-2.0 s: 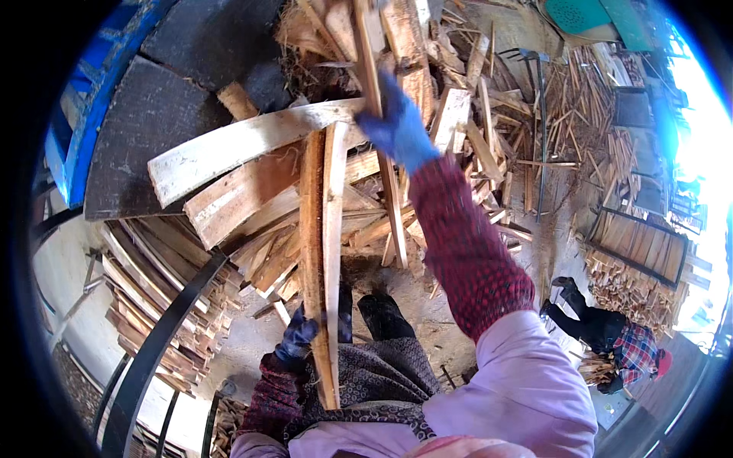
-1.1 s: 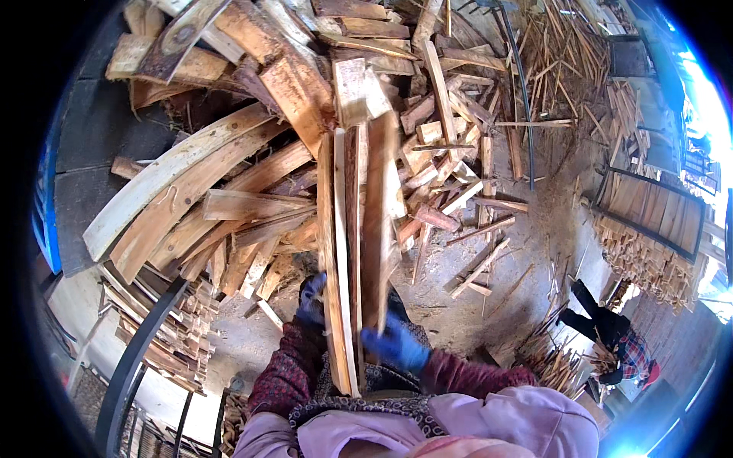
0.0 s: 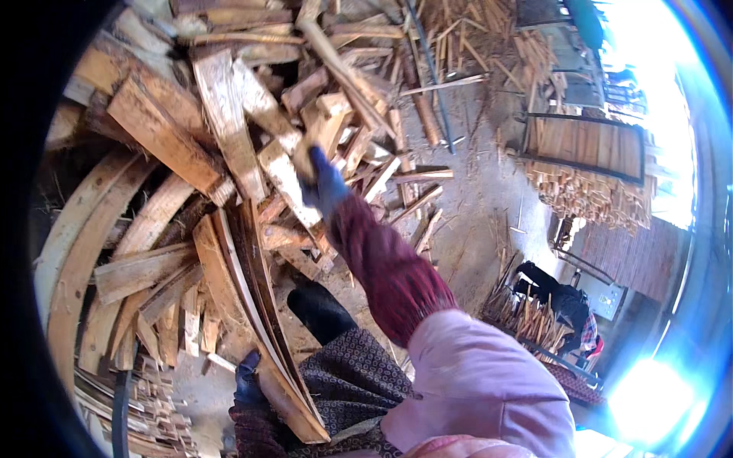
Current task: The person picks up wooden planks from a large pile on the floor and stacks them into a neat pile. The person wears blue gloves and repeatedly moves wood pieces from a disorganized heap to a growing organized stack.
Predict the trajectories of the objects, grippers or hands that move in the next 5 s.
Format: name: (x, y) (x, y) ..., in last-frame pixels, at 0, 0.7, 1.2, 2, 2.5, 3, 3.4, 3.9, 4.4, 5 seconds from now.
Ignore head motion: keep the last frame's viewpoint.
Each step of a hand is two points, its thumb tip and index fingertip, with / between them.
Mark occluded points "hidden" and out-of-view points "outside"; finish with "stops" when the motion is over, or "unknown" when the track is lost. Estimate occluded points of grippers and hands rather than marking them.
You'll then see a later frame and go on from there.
bundle of wooden planks: (258, 326) (258, 401) outside outside outside hidden hidden hidden hidden hidden
left hand: (249, 353)/(257, 342) (239, 431)/(252, 419) outside outside outside outside/(286, 457) (234, 424)/(236, 420) (451, 210)/(443, 207) (508, 122)/(498, 117) (570, 52)/(563, 49)
right hand: (321, 148)/(310, 163) outside outside outside (327, 412)/(327, 399) (415, 367)/(414, 359) (460, 345)/(455, 345) (491, 291)/(486, 291) (576, 165)/(569, 163) (568, 121)/(564, 125)

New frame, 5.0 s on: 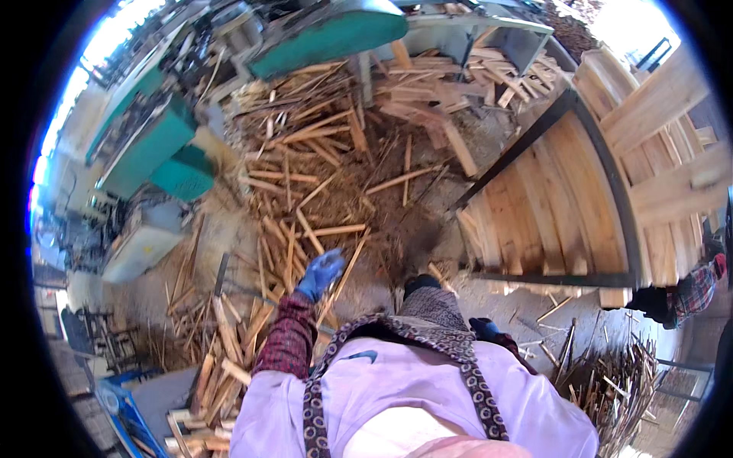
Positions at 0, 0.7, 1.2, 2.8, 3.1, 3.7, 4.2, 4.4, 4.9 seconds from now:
left hand: (341, 258)/(342, 251) (368, 124)/(366, 131) (445, 51)/(440, 57) (566, 43)/(562, 47) (574, 34)/(573, 37) (560, 2)/(559, 5) outside outside outside
right hand: (471, 316)/(472, 321) (465, 67)/(471, 73) (518, 121)/(518, 129) (612, 82)/(611, 84) (607, 44)/(607, 44) (586, 28)/(586, 29) outside outside outside

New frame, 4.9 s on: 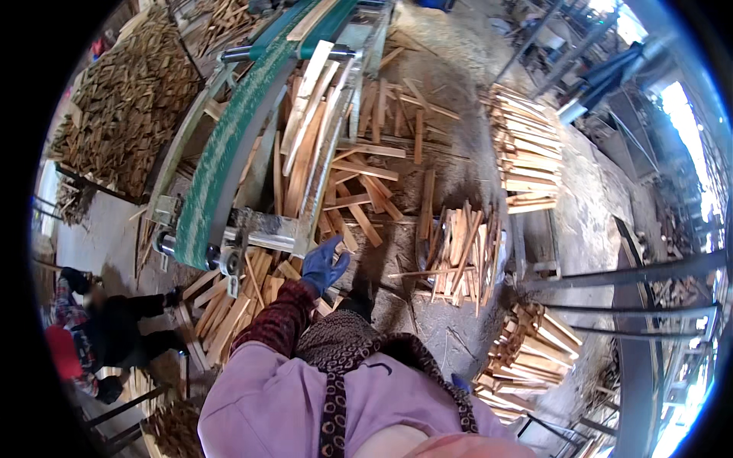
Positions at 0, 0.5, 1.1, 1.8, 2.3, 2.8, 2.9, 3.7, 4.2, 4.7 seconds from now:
wide pale plank: (307, 94) (307, 94) (304, 84) (297, 102) (301, 94) (394, 132) (406, 128) (379, 130) (388, 146) (388, 146)
light wooden slat: hidden hidden hidden hidden hidden hidden hidden (330, 101) (329, 122) (399, 161)
left hand: (345, 259)/(338, 242) (317, 145)/(298, 143) (303, 125)/(289, 137) (314, 88)/(302, 98) (311, 88)/(301, 99) (392, 89)/(382, 98) (396, 117)/(395, 119) (370, 122)/(369, 124) (378, 119)/(374, 120) (395, 126)/(398, 137)
right hand: (450, 363)/(449, 363) (454, 166)/(457, 174) (306, 66)/(291, 65) (316, 60)/(299, 61) (326, 49)/(306, 53) (408, 72)/(389, 76) (395, 83)/(378, 89) (368, 99)/(355, 104) (337, 106)/(327, 113) (356, 80)/(345, 82)

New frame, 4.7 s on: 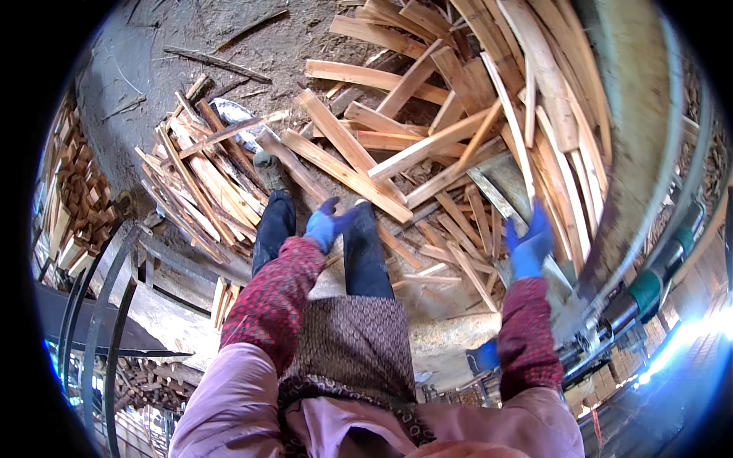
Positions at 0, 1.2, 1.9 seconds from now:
flat tan plank: (543, 74) (324, 148) (380, 155)
long thin pale strip: (511, 120) (533, 108) (369, 178)
left hand: (353, 211)/(336, 200) (335, 169)/(329, 158) (388, 173)/(379, 164)
right hand: (503, 235)/(518, 214) (503, 115)/(533, 102) (463, 216)/(466, 194)

